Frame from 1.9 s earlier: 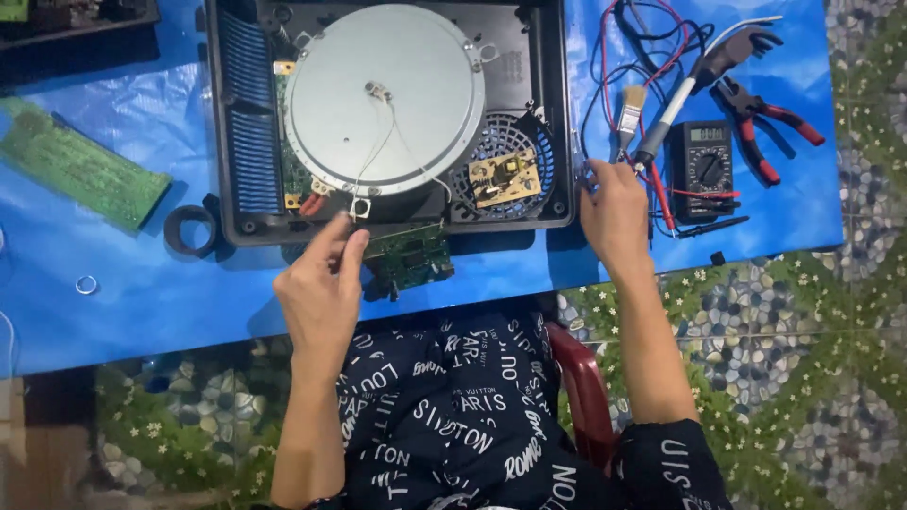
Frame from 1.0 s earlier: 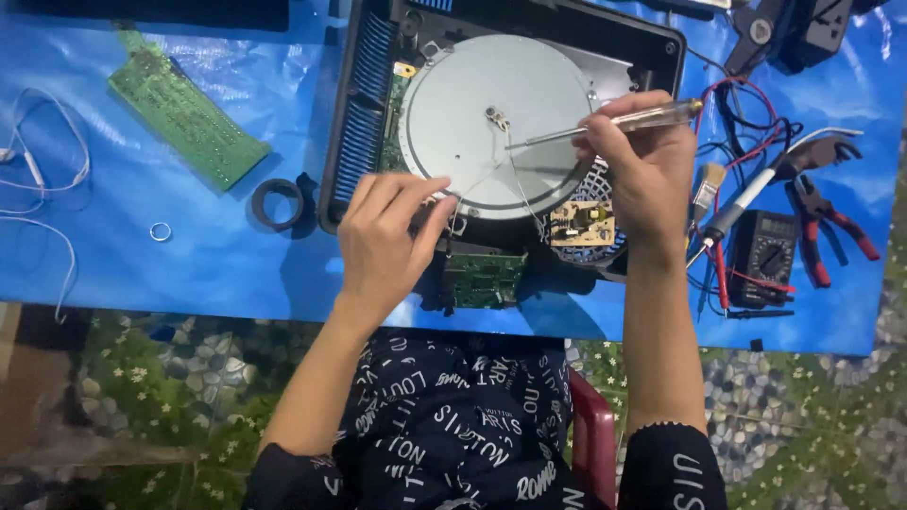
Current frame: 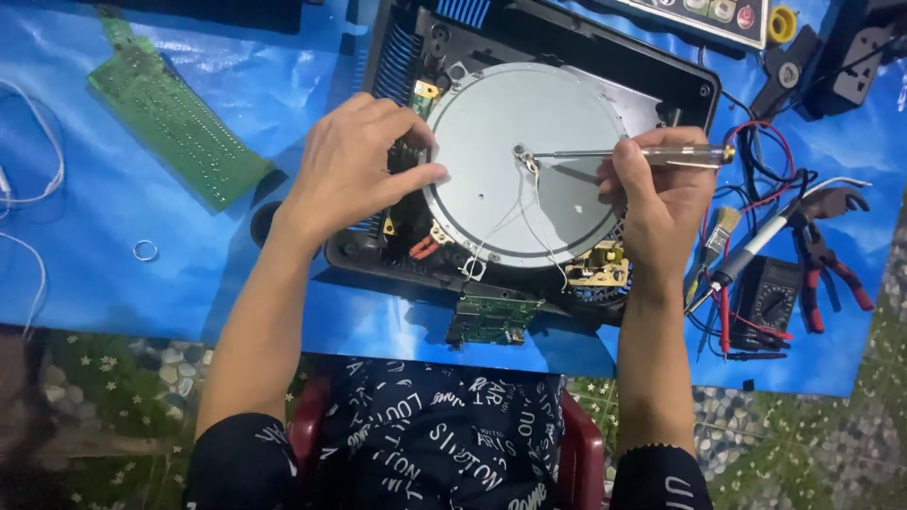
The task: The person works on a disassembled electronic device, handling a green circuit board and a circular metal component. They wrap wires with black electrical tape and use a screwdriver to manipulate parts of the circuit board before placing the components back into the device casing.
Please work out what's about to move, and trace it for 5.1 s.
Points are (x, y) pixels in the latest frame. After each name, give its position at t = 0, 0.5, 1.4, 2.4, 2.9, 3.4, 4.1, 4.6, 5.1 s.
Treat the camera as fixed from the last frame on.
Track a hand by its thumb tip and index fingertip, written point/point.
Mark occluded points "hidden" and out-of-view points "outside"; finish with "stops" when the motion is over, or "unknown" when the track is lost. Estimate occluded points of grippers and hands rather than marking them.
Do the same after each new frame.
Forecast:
clear-handled tester screwdriver: (638, 154) (641, 139) (634, 140) (736, 245) (711, 269) (685, 261) (689, 294) (677, 313) (660, 321)
square green circuit board: (495, 319) (495, 319) (495, 319) (516, 342) (526, 278) (520, 281) (524, 283) stops
left hand: (444, 171)/(423, 152) (443, 178)/(419, 154) (442, 176)/(418, 154) (487, 346)/(476, 345) (498, 286)/(492, 278) (491, 289)/(482, 278) (497, 319)/(482, 285) (502, 318)/(486, 284) (500, 310)/(489, 278)
right hand: (625, 141)/(635, 143) (627, 124)/(636, 133) (618, 127)/(632, 132) (720, 234)/(737, 228) (707, 263)/(708, 252) (687, 254)/(684, 242) (682, 285)/(688, 279) (665, 304)/(678, 302) (638, 306)/(660, 308)

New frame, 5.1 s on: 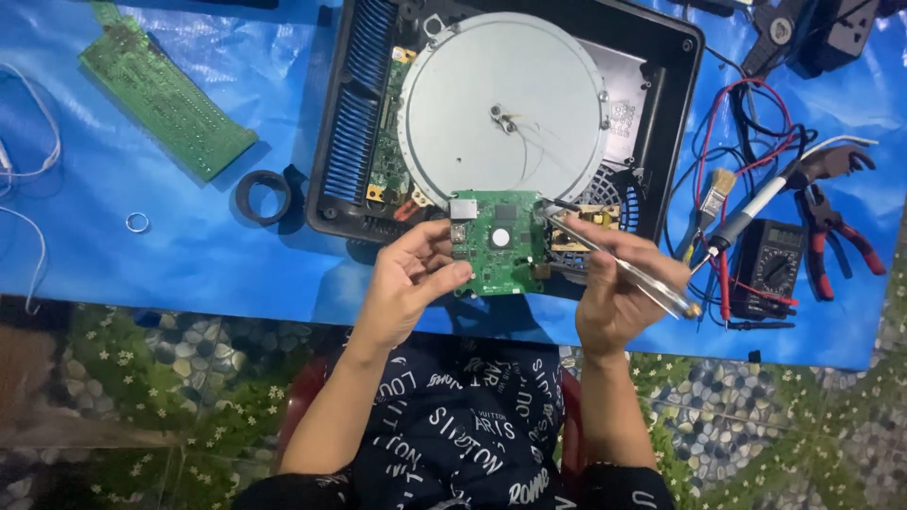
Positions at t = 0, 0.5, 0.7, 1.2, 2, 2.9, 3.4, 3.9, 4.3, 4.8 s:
clear-handled tester screwdriver: (624, 265) (576, 241) (568, 234) (567, 247) (563, 257) (668, 259) (627, 300) (531, 321) (599, 293) (640, 300)
square green circuit board: (497, 242) (499, 236) (496, 234) (496, 230) (497, 227) (389, 227) (391, 245) (440, 285) (464, 288) (477, 283)
left hand: (468, 266)/(459, 238) (466, 257)/(465, 224) (466, 253)/(465, 219) (464, 247)/(463, 213) (464, 239)/(464, 210) (343, 236)/(362, 202) (335, 233)/(354, 208) (379, 273)/(399, 248) (418, 295)/(425, 262) (425, 293)/(431, 259)
right hand: (601, 250)/(624, 252) (549, 237)/(571, 231) (541, 232)/(560, 226) (540, 236)/(558, 233) (539, 256)/(559, 249) (684, 246)/(679, 248) (575, 264)/(570, 251) (499, 289)/(493, 269) (573, 279)/(574, 250) (669, 313)/(617, 285)

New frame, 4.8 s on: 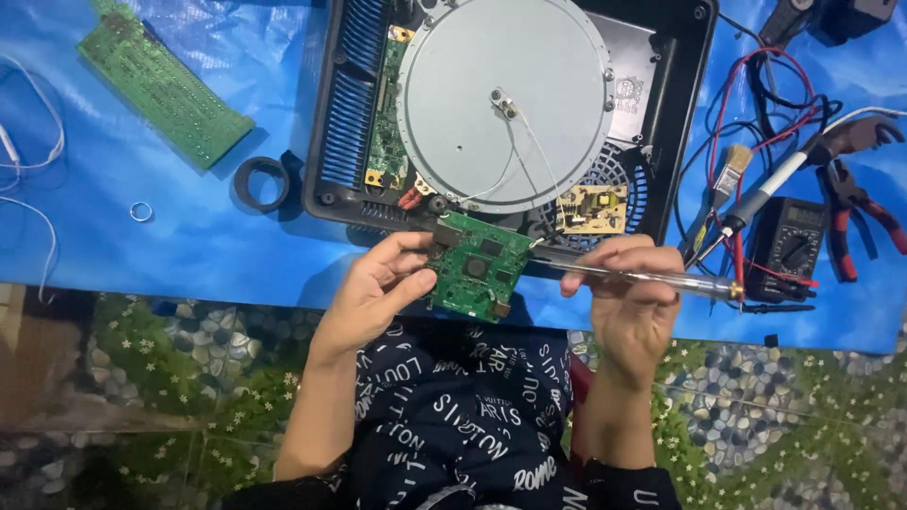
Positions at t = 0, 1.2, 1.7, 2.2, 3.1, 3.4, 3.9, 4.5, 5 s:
clear-handled tester screwdriver: (645, 279) (712, 286) (672, 262) (690, 249) (690, 259) (689, 263) (714, 245) (550, 48) (529, 13)
square green circuit board: (478, 266) (509, 258) (582, 266) (606, 260) (607, 274) (604, 278) (617, 263) (490, 84) (484, 59)
round metal heating element: (505, 101) (505, 101) (505, 101) (502, 91) (540, 98) (554, 112) (581, 14) outside outside
left hand: (425, 276)/(431, 242) (457, 273)/(459, 235) (414, 159)/(408, 114) (426, 70)/(394, 30) (482, 26)/(494, 5) (508, 63)/(513, 23) outside outside outside
right hand: (675, 292)/(622, 265) (692, 289)/(661, 281) (629, 272)/(636, 259) (659, 258)/(657, 250) (656, 273)/(656, 260) (654, 279)/(654, 265) (673, 259)/(666, 247) (533, 81)/(531, 69) (521, 59)/(527, 47)

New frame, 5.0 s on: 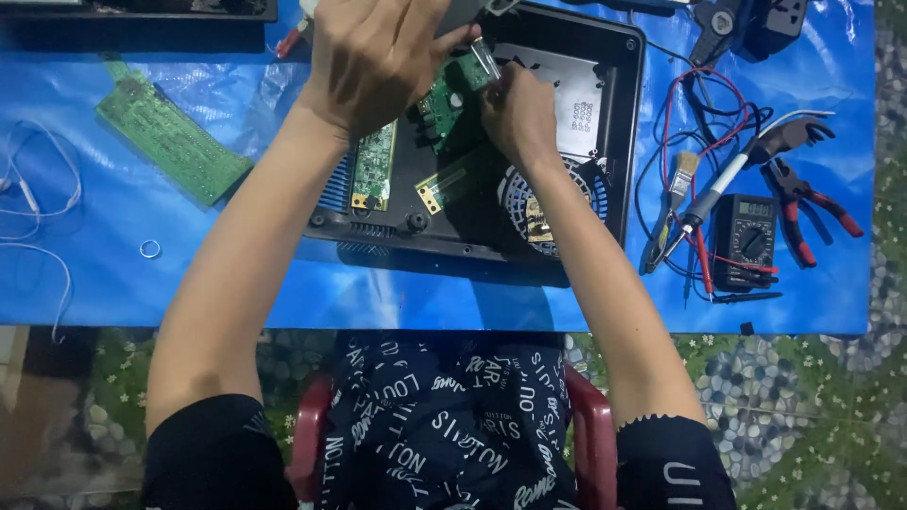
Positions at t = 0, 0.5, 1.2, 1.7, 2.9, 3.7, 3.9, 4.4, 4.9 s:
clear-handled tester screwdriver: (485, 60) (590, 38) (586, 104) (577, 19) (589, 118) (572, 140) (570, 140) (561, 145) (670, 174)
round metal heating element: (446, 14) (456, 59) (471, 112) (474, 96) (454, 106) (449, 118) stops
left hand: (474, 28)/outside (488, 142)/(493, 141) (321, 91)/(337, 77) (385, 112)/(385, 93) (424, 168)/(393, 154) (421, 177)/(393, 158) (421, 177)/(392, 159) (418, 170)/(385, 152) (337, 153)/(309, 117)
right hand: (483, 97)/(487, 86) (561, 60)/(539, 87) (562, 127)/(550, 123) (554, 47)/(551, 41) (558, 136)/(552, 117) (531, 165)/(533, 132) (532, 161)/(534, 133) (526, 167)/(539, 136) (669, 187)/(679, 173)

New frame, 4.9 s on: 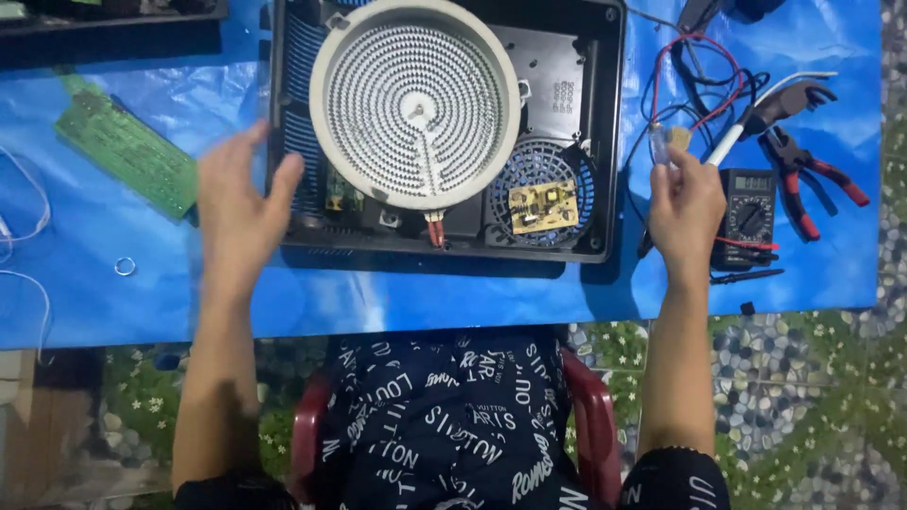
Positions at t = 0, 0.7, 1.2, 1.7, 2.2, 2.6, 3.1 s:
clear-handled tester screwdriver: (660, 153) hidden hidden hidden hidden hidden (614, 165)
round metal heating element: (415, 103) (415, 103) (411, 116) (404, 121) (407, 113) stops
left hand: (301, 158)/(267, 122) (329, 159)/(314, 121) (345, 159)/(315, 119) (315, 157)/(297, 118) (323, 155)/(303, 120) (331, 154)/(303, 114) (330, 148)/(306, 107)
right hand: (659, 167)/(669, 152) (594, 136)/(600, 109) (494, 131)/(515, 100) (502, 132)/(521, 106) (509, 126)/(518, 97) (513, 129)/(524, 94) (439, 261)/(453, 242)

